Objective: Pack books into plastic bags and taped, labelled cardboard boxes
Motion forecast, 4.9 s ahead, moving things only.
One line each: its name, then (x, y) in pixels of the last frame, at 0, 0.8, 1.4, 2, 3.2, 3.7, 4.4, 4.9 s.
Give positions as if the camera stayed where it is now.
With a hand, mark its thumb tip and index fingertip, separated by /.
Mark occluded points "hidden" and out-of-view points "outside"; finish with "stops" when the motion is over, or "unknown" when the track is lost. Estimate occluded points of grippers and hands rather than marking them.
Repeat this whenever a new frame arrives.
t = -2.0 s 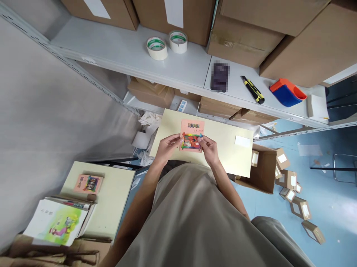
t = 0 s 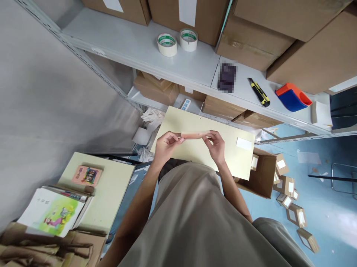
small pink book: (195, 135) (191, 138) (190, 142) (183, 131) (173, 119) stops
translucent white plastic bag: hidden hidden hidden hidden (168, 138) (168, 138) (166, 138) (159, 139)
left hand: (185, 139)/(177, 141) (184, 136)/(184, 140) (185, 141)/(185, 132) (178, 137)/(178, 134) (147, 143)/(149, 142) (160, 146)/(162, 145) (170, 143)/(170, 143) (163, 144)/(160, 144)
right hand: (203, 136)/(205, 134) (198, 139)/(199, 144) (193, 140)/(193, 142) (186, 138)/(188, 143) (151, 127)/(156, 131) unknown

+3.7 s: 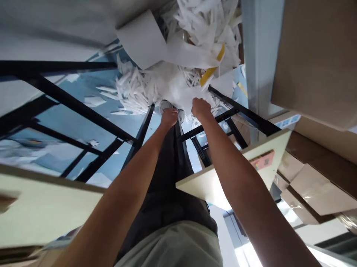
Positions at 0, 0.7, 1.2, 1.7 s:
translucent white plastic bag: (187, 99) (186, 95) (180, 101) (184, 113)
left hand: (175, 115)/(178, 113) (183, 105)/(184, 103) (178, 106)/(173, 102) (178, 116)/(175, 107)

